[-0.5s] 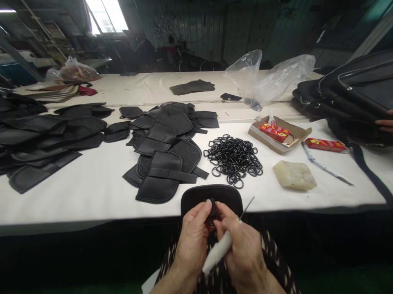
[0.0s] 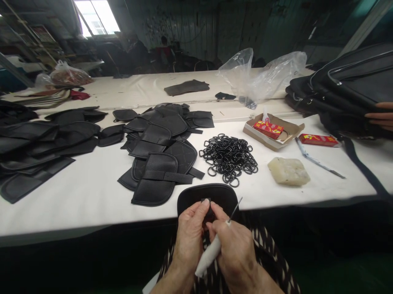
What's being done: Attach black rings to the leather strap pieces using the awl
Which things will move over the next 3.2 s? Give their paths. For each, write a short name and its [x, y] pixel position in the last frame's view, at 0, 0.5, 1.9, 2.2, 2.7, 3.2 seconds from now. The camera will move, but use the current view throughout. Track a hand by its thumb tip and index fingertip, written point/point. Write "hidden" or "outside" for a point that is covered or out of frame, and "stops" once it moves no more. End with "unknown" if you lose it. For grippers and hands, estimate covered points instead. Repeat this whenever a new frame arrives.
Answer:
white-handled awl: [214, 247] [252, 252] [332, 188] [355, 197] [276, 201] [265, 205]
black leather piece with strap loop and ring: [207, 198] [208, 199] [213, 185] [215, 186] stops
left hand: [211, 202]/[213, 211] [212, 201]/[214, 206] [211, 192]/[216, 190] [212, 191]/[218, 190] [212, 191]/[220, 193] [212, 190]/[220, 194]
right hand: [213, 229]/[210, 228] [230, 237]/[240, 236] [308, 170]/[306, 182] [323, 172]/[316, 182] [254, 189]/[249, 194] [238, 193]/[235, 199]

